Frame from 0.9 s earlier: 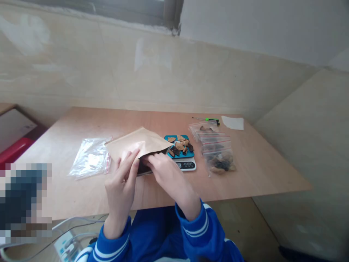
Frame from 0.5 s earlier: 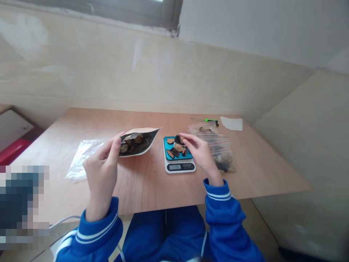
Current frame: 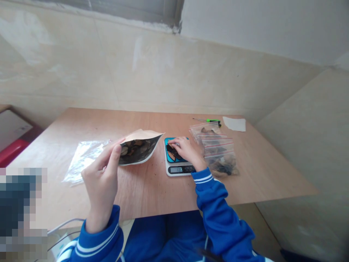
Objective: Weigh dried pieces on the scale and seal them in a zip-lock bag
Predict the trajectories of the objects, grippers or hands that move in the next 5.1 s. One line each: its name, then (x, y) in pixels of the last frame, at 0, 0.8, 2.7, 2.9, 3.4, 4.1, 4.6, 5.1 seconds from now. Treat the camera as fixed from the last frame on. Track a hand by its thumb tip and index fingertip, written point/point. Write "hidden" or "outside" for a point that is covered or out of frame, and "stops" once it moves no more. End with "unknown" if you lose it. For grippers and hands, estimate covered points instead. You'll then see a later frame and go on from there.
brown paper pouch with red label: (137, 146) (138, 147) (134, 123) stops
clear zip-lock bag: (83, 158) (83, 158) (83, 158) (90, 156) (95, 158) (154, 160) (158, 164) (154, 166)
left hand: (119, 147)/(122, 141) (118, 149)/(119, 145) (98, 136)/(97, 130) (103, 157)/(100, 152) (105, 161)/(100, 159) (158, 183)/(158, 166) (142, 178)/(139, 169) (148, 174)/(144, 163)
right hand: (172, 144)/(168, 144) (198, 154)/(192, 150) (195, 157)/(191, 151) (190, 157)/(185, 152) (190, 159)/(183, 158) (165, 168)/(164, 170) (175, 163)/(176, 167) (184, 156)/(186, 145)

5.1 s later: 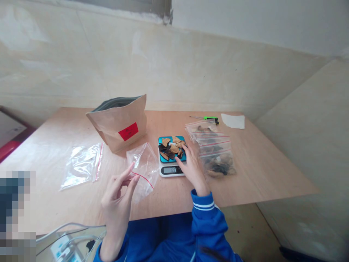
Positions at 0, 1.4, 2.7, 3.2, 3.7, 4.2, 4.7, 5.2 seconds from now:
left hand: (137, 177)/(132, 165) (131, 174)/(130, 166) (130, 175)/(131, 168) (129, 174)/(129, 167) (130, 174)/(130, 167) (132, 173)/(132, 167) (131, 174)/(132, 166) (128, 175)/(129, 167)
right hand: (178, 156)/(181, 145) (162, 158)/(156, 148) (175, 153)/(174, 150) (173, 155)/(173, 144) (177, 155)/(177, 149) (166, 155)/(168, 147) (160, 149)/(161, 138) (166, 150)/(160, 148)

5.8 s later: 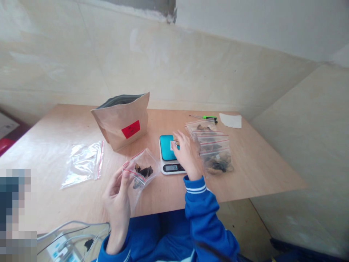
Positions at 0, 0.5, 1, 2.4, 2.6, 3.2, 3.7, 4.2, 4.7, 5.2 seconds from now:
clear zip-lock bag: (142, 172) (142, 173) (144, 173) (160, 190) (167, 186) (168, 178) (164, 189) stops
bunch of dried brown pieces: (143, 172) (144, 172) (147, 173) (163, 194) (169, 190) (167, 183) (159, 194) stops
left hand: (127, 171)/(127, 163) (125, 172)/(127, 164) (128, 172)/(129, 163) (140, 170)/(155, 164) (138, 180)/(150, 168) (136, 172)/(136, 177) (146, 182)/(146, 182) (153, 183)/(150, 181) (155, 183)/(152, 180) (151, 182)/(145, 174)
right hand: (172, 142)/(171, 134) (178, 143)/(174, 137) (185, 139)/(181, 134) (179, 164)/(178, 167) (190, 157)/(186, 162) (201, 159)/(192, 172) (163, 181)/(164, 178) (162, 180)/(163, 179) (165, 178)/(162, 185) (158, 182)/(157, 182)

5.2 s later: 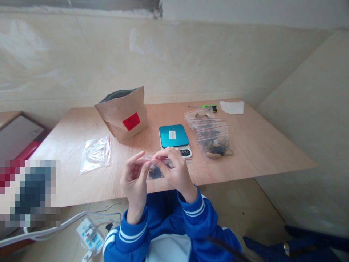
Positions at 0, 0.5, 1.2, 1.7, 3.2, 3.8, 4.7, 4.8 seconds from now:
clear zip-lock bag: (158, 167) (155, 168) (151, 170) (152, 168) (151, 165) (151, 166) (148, 166) (148, 167)
bunch of dried brown pieces: (156, 171) (154, 172) (148, 173) (151, 172) (152, 168) stops
left hand: (149, 161)/(144, 155) (147, 163)/(147, 163) (137, 164)/(135, 165) (144, 165)/(142, 164) (139, 160)/(138, 162) (148, 163)/(147, 162) (144, 163)/(143, 162) (144, 162)/(143, 163)
right hand: (153, 158)/(154, 160) (150, 159)/(151, 162) (145, 165)/(143, 163) (151, 159)/(147, 167) (161, 157)/(160, 158) (154, 159)/(154, 161) (149, 160)/(148, 159) (150, 159)/(148, 161)

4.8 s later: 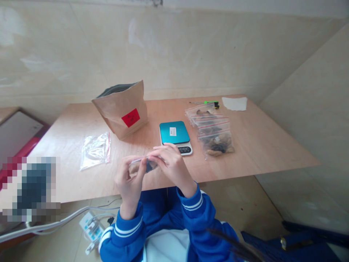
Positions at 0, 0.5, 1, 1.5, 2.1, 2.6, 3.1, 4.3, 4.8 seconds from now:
clear zip-lock bag: (147, 164) (149, 166) (152, 169) (152, 170) (152, 167) (148, 168) (150, 165) (147, 167) (142, 166)
bunch of dried brown pieces: (149, 166) (149, 170) (152, 173) (151, 174) (152, 170) (148, 172) (151, 168) (150, 168) (144, 167)
left hand: (143, 160)/(142, 160) (135, 162)/(135, 159) (140, 164)/(141, 164) (141, 163)/(141, 165) (142, 163)/(141, 162) (135, 161)/(134, 163) (145, 163)/(144, 162) (146, 162)/(145, 162) (135, 160)/(132, 161)
right hand: (149, 156)/(147, 158) (157, 154)/(154, 161) (150, 159)/(149, 163) (146, 161)/(147, 162) (154, 158)/(148, 166) (148, 163)/(149, 161) (153, 156)/(152, 160) (155, 154)/(151, 161) (148, 158)/(144, 158)

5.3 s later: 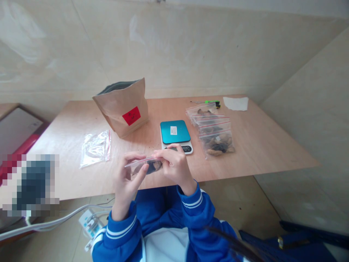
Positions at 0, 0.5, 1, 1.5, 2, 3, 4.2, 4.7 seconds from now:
brown paper pouch with red label: (124, 107) (124, 107) (124, 107) (124, 107) (124, 107) (124, 107) (138, 128) (140, 133)
clear zip-lock bag: (148, 165) (148, 164) (150, 164) (143, 166) (145, 165) (221, 138) stops
bunch of dried brown pieces: (151, 167) (150, 166) (151, 167) (144, 169) (145, 169) (221, 146) stops
left hand: (145, 162)/(142, 159) (140, 159)/(138, 159) (133, 159)/(140, 164) (118, 157)/(129, 160) (116, 157)/(125, 159) (116, 135)/(111, 126) (127, 129)/(126, 132) (146, 155)/(146, 152)
right hand: (160, 154)/(152, 161) (153, 157)/(151, 158) (159, 153)/(155, 158) (159, 156)/(156, 160) (165, 157)/(160, 159) unknown

